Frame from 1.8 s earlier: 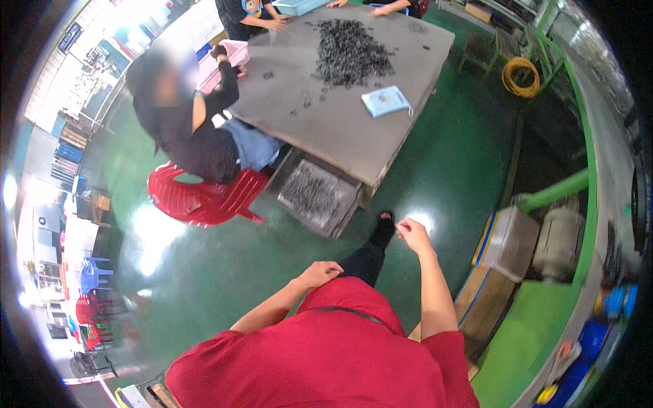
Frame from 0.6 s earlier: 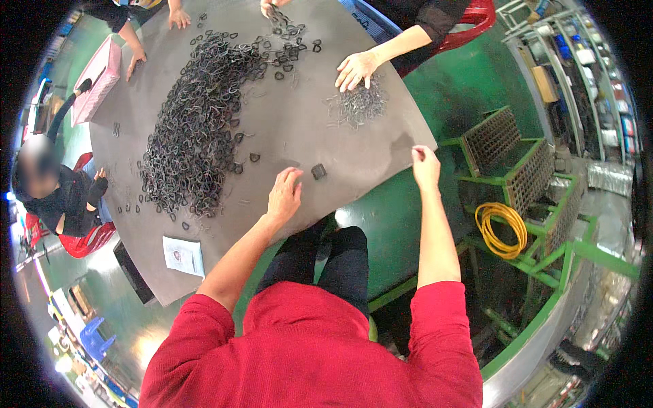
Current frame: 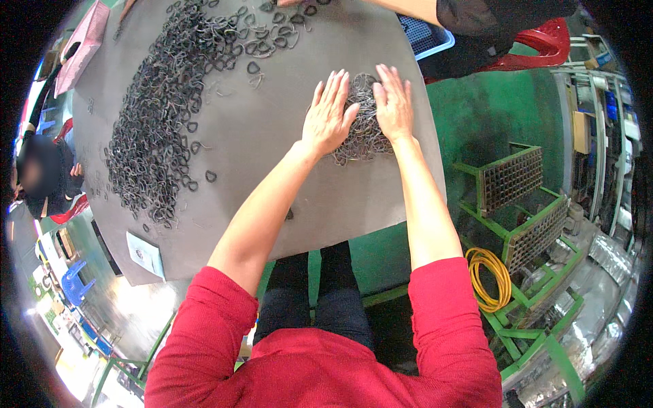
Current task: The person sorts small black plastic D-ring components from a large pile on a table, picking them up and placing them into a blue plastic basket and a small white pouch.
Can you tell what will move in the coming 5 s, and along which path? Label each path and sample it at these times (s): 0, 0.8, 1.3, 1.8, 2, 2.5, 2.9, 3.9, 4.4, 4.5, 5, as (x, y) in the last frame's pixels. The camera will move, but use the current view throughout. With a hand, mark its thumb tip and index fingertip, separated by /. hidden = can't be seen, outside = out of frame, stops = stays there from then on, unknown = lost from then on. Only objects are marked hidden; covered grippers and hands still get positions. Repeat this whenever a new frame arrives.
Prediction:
large bunch of thin plastic trimmings: (362, 120) (360, 122) (288, 160) (89, 243) (89, 255) (105, 251) hidden hidden hidden hidden hidden
small bunch of thin plastic trimmings: hidden hidden hidden hidden hidden hidden hidden hidden (352, 159) (356, 158) (269, 156)
left hand: (355, 104)/(346, 74) (353, 127)/(359, 109) (266, 153)/(273, 127) (83, 243)/(81, 231) (85, 254)/(84, 244) (103, 252)/(104, 247) (113, 231)/(108, 223) (153, 124)/(144, 105) (143, 207)/(143, 194) (149, 215)/(151, 202) (198, 196)/(204, 179)
right hand: (374, 85)/(380, 67) (362, 128)/(370, 111) (291, 143)/(285, 125) (84, 231)/(83, 224) (86, 245)/(84, 241) (98, 241)/(98, 237) (123, 234)/(119, 227) (158, 125)/(153, 116) (353, 171)/(386, 174) (368, 146)/(402, 147) (260, 138)/(272, 119)

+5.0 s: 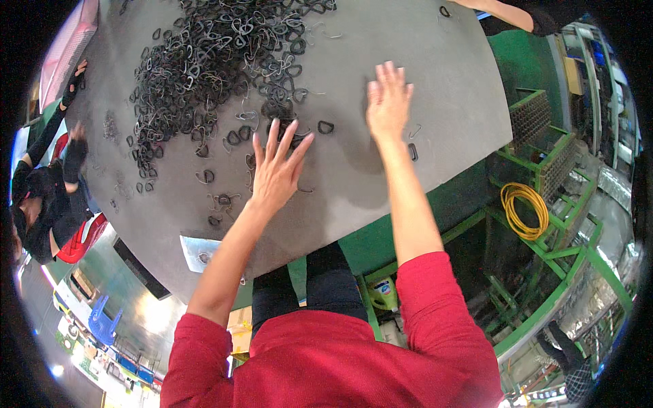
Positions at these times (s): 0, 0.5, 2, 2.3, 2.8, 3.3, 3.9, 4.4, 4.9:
light blue pouch: (203, 255) (203, 255) (203, 255) (203, 255) (203, 255) (219, 252) (392, 208) (364, 174) (369, 173)
small bunch of thin plastic trimmings: (386, 102) (345, 116) (241, 212) stops
black plastic D-ring: hidden hidden (214, 171) (214, 171) (223, 178) (286, 192) hidden hidden hidden
black plastic D-ring: hidden hidden hidden (203, 232) (206, 218) hidden hidden hidden hidden
black plastic D-ring: hidden hidden hidden hidden hidden (280, 184) (280, 184) (277, 187) (310, 186)
left hand: (296, 160)/(308, 135) (237, 121)/(242, 97) (226, 226)/(210, 220) (232, 228)/(223, 228) (205, 220)/(204, 214) (191, 237)/(181, 235) (292, 203)/(286, 192) (278, 193)/(271, 192) (295, 198)/(290, 184)
right hand: (371, 85)/(380, 67) (339, 110)/(357, 86) (217, 166)/(220, 159) (214, 165)/(216, 155) (224, 176)/(231, 171) (273, 171)/(273, 181) (404, 221)/(407, 211) (382, 153)/(388, 144) (299, 158)/(304, 169)

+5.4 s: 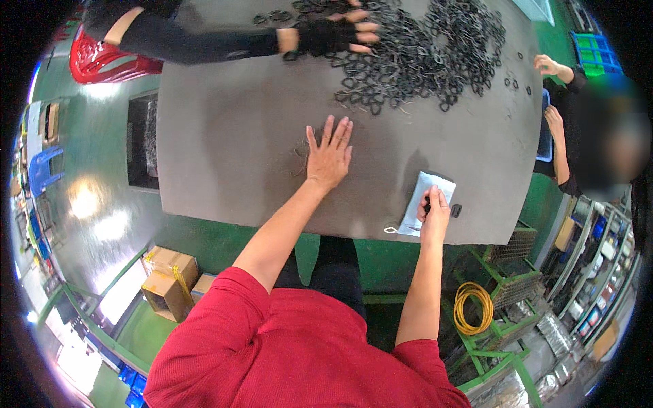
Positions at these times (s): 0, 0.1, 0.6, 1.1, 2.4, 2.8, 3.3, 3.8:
light blue plastic basket: (537, 9) (537, 9) (537, 9) (537, 9) (537, 9) (537, 9) outside (558, 10)
small bunch of thin plastic trimmings: (314, 151) (273, 155) (151, 137) hidden hidden hidden hidden hidden
black plastic D-ring: (426, 204) (399, 201) (315, 206) (333, 221) (322, 97) hidden hidden hidden
left hand: (349, 148)/(350, 123) (306, 142)/(303, 116) (167, 131)/(160, 115) (264, 167)/(274, 149) (325, 68)/(321, 85) (267, 78)/(272, 99) (263, 81)/(270, 103) outside/(308, 35)
right hand: (436, 185)/(427, 195) (407, 180)/(399, 192) (317, 182)/(313, 194) (343, 203)/(333, 200) (382, 62)/(383, 43) outside outside (549, 87)/(571, 79)

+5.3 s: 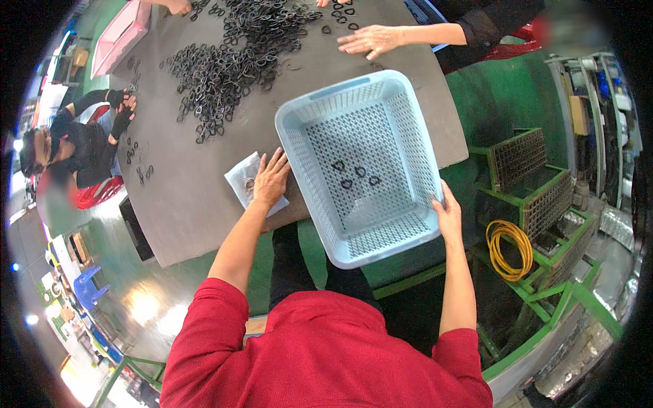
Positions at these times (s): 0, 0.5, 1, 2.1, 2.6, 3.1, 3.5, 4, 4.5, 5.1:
light blue pouch: (253, 184) (246, 190) (225, 196) (230, 189) stops
light blue plastic basket: (360, 166) (349, 157) stops
left hand: (286, 173)/(292, 159) (244, 185)/(222, 181) (234, 191)/(225, 185) (240, 128)/(239, 106) (179, 157)/(175, 148) (177, 164)/(171, 157) (167, 169)/(171, 164) (157, 175)/(158, 173) (156, 172)/(152, 171) (159, 171)/(158, 168)
right hand: (433, 203)/(440, 181) (353, 195)/(353, 176) (310, 184)/(303, 165) (203, 135)/(216, 104) (210, 126)/(213, 120) (201, 153)/(205, 144) (177, 137)/(180, 134) (161, 125)/(164, 124) (171, 141)/(181, 141) (158, 152)/(163, 149)

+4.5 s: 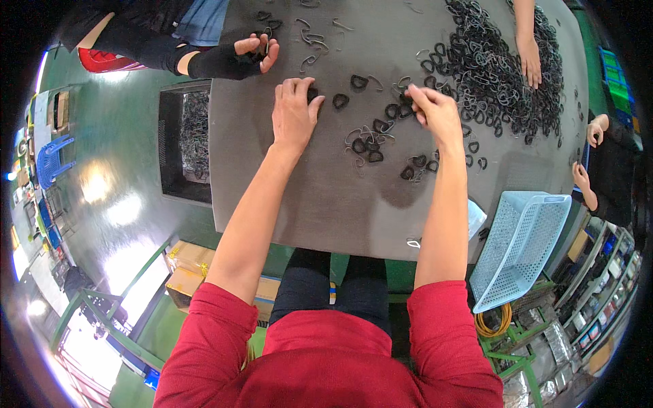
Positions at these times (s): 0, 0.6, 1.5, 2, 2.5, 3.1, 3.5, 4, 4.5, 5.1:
black plastic D-ring: (358, 82) (373, 81) hidden hidden hidden hidden hidden hidden hidden hidden
black plastic D-ring: (374, 156) (374, 156) (374, 156) (374, 156) (374, 156) (366, 159) (395, 162) hidden hidden hidden
left hand: (320, 94)/(313, 87) (327, 97)/(322, 90) (358, 130)/(352, 125) (373, 119)/(362, 108) (348, 139)/(341, 130) (324, 126)/(325, 125) (332, 129)/(326, 124) (533, 227)/(530, 221) (428, 165)/(429, 151) (379, 136)/(379, 133)
right hand: (408, 89)/(409, 97) (377, 82)/(381, 83) (404, 112)/(411, 107) (432, 145)/(426, 143) (387, 148)/(393, 150) (369, 160)/(378, 159) (401, 167)/(399, 165) (529, 228)/(519, 231) (482, 195)/(488, 184) (446, 167)/(450, 163)

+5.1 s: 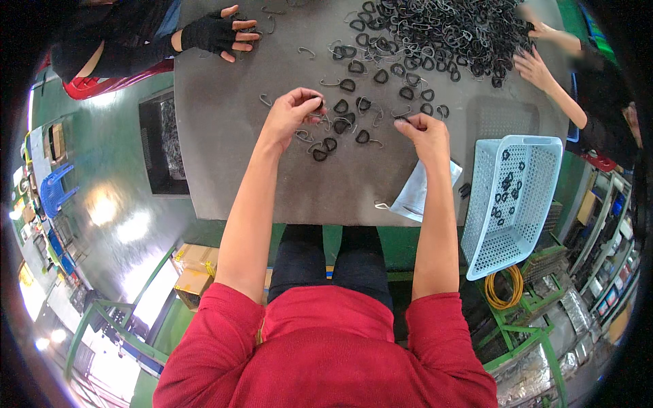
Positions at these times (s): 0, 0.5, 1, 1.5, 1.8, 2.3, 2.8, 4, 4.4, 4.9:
black plastic D-ring: (347, 85) (348, 83) (333, 86) hidden hidden hidden hidden hidden hidden hidden
black plastic D-ring: (341, 106) (341, 106) (341, 106) (341, 106) (341, 106) (325, 109) hidden hidden hidden hidden
black plastic D-ring: hidden hidden hidden hidden hidden hidden (366, 138) (330, 141) (467, 176) hidden
left hand: (320, 100)/(322, 98) (352, 76)/(348, 75) (340, 73)/(342, 74) (344, 79)/(339, 78) (329, 83)/(328, 89) (320, 113)/(319, 109) (347, 135)/(337, 129) (307, 158)/(302, 157) (444, 157)/(439, 157) (423, 148)/(433, 126)
right hand: (401, 120)/(407, 116) (407, 125)/(406, 123) (378, 71)/(392, 70) (364, 107)/(373, 103) (380, 112)/(387, 112) (356, 122)/(361, 117) (387, 129)/(390, 131) (333, 144)/(343, 137) (453, 167)/(457, 167) (515, 213)/(529, 208)

